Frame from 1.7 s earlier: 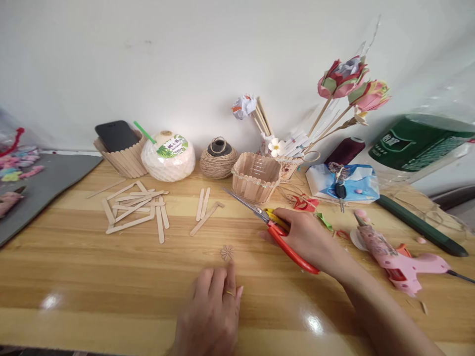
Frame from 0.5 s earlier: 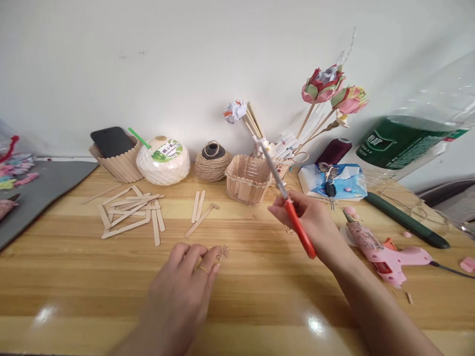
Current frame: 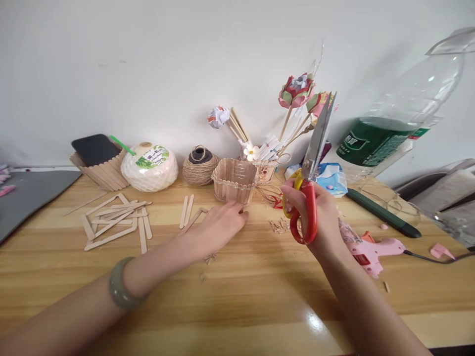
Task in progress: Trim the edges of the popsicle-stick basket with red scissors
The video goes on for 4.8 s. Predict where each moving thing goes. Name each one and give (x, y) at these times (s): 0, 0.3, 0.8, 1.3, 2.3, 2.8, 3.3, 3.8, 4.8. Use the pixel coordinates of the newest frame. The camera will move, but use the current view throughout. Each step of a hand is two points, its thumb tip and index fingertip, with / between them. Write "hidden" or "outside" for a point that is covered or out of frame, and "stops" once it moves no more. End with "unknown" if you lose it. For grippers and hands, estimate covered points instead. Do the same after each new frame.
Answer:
red and yellow scissors: (307, 181) (308, 182) (272, 202) (268, 205) (269, 202) (267, 206) (267, 212) (259, 209) (249, 219)
small wooden petal piece: hidden hidden (244, 214) (242, 212) (244, 215) (246, 215) (243, 218) (233, 197) (224, 188)
left hand: (239, 216)/(245, 220) (239, 218)/(242, 225) (242, 208)/(241, 208) (240, 213)/(241, 208) (239, 214)/(246, 215) (236, 217)/(250, 219) (243, 216)/(243, 218) (234, 197)/(232, 199) (224, 185)/(222, 189)
right hand: (280, 189)/(293, 203) (281, 190)/(291, 201) (250, 211)/(256, 212) (245, 213)/(249, 211) (244, 213)/(251, 215) (243, 221)/(248, 218) (241, 218)/(252, 216) (235, 221)/(250, 224) (230, 227)/(247, 232)

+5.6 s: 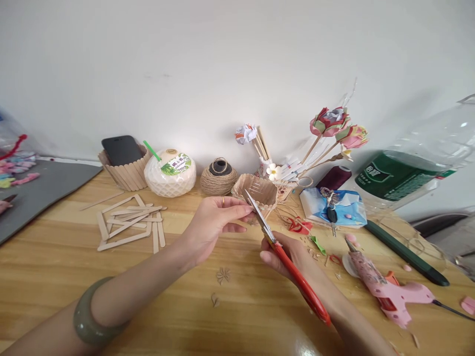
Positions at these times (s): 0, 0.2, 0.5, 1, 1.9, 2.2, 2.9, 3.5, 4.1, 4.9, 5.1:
small wooden petal piece: (254, 210) (253, 210) (252, 206) (251, 204) (251, 204) (251, 201) (250, 200) (251, 202) (248, 201) (246, 205) (245, 204)
left hand: (254, 208)/(253, 211) (254, 210)/(251, 211) (252, 205)/(250, 207) (253, 205)/(246, 204) (252, 206)/(247, 203) (251, 206)/(251, 201) (251, 205)/(251, 198) (251, 204)/(248, 202) (250, 202)/(245, 199) (248, 205)/(241, 204) (246, 205)/(236, 207)

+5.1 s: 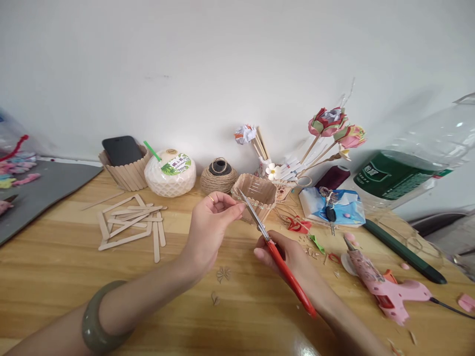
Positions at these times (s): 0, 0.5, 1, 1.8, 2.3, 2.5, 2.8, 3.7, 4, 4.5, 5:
left hand: (246, 204)/(236, 206) (246, 203)/(237, 204) (247, 201)/(245, 204) stops
right hand: (251, 247)/(264, 257) (252, 246)/(269, 258) (253, 246)/(273, 256) (253, 247)/(271, 258) (253, 246)/(271, 258) (253, 248)/(272, 259) (251, 249)/(270, 259) (253, 247)/(268, 257) (252, 249)/(270, 257) (252, 248)/(272, 258) (252, 249)/(275, 258)

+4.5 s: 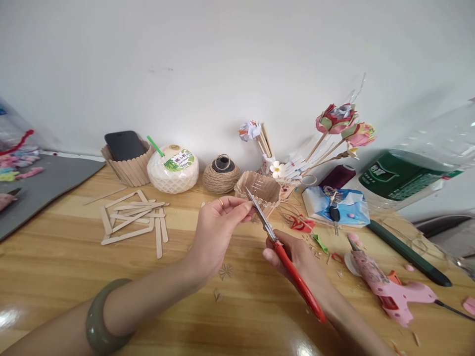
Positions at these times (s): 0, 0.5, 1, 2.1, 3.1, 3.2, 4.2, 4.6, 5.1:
small wooden petal piece: (252, 204) (252, 203) (252, 203) (255, 198) (222, 271) (221, 277) (232, 285) stops
left hand: (252, 203)/(251, 205) (253, 201)/(252, 203) (252, 203)/(251, 205) (256, 198)/(253, 199) (224, 273)/(220, 269) (217, 279)/(218, 276) (215, 269)/(221, 270) (213, 265)/(216, 272) (212, 264)/(216, 270)
right hand: (256, 247)/(276, 257) (256, 247)/(279, 257) (258, 247)/(280, 257) (272, 250)/(285, 264) (279, 253)/(284, 244) (282, 250)/(285, 242) (242, 287)/(235, 294) (240, 288)/(233, 293) (239, 283)/(231, 290)

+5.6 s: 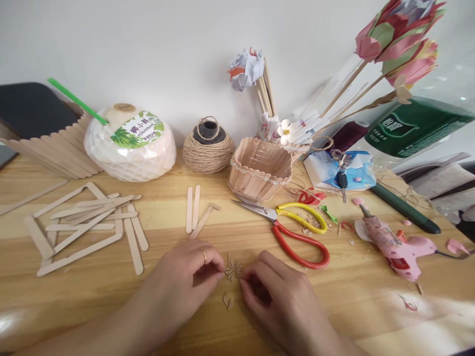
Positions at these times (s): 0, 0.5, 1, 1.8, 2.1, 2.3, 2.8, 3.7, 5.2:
left hand: (217, 267)/(221, 276) (219, 267)/(225, 277) (221, 269)/(225, 280) (224, 268)/(229, 274) (221, 259)/(230, 261) (218, 254)/(234, 253) (224, 249)/(228, 255) (300, 253)/(305, 261) (184, 290)/(197, 244)
right hand: (251, 278)/(245, 286) (251, 276)/(246, 285) (247, 274)/(243, 285) (256, 268)/(245, 272) (255, 271)/(243, 274) (255, 270)/(242, 271) (277, 254)/(262, 251) (308, 255)/(288, 250) (341, 285)/(322, 259)

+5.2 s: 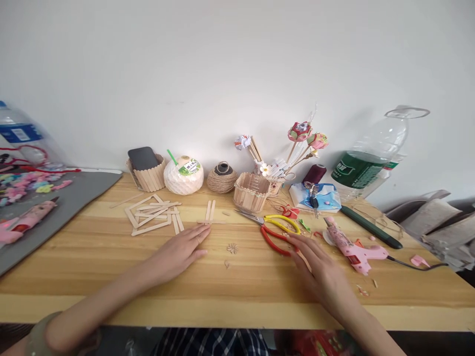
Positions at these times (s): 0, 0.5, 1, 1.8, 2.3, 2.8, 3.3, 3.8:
red and yellow scissors: (267, 223) (266, 222) (271, 226) (281, 214) (302, 182) (291, 197) (271, 208) (272, 209)
short wooden stick offcut: (226, 214) (226, 214) (226, 214) hidden hidden (233, 200) (248, 222) (249, 223)
popsicle stick: (209, 211) (209, 211) hidden hidden hidden hidden (208, 198) (208, 198)
popsicle stick: (212, 211) (212, 211) hidden hidden hidden hidden (212, 199) (212, 199)
cut popsicle stick: hidden (216, 224) hidden hidden hidden hidden (206, 209) (206, 209)
left hand: (205, 249)/(213, 229) (209, 221)/(216, 220) unknown
right hand: (295, 254)/(285, 240) (283, 236)/(276, 222) (273, 234)/(272, 222) (260, 223)/(266, 225) (276, 187)/(279, 188) (268, 204)/(271, 202) (251, 218)/(254, 214) (250, 220)/(254, 216)

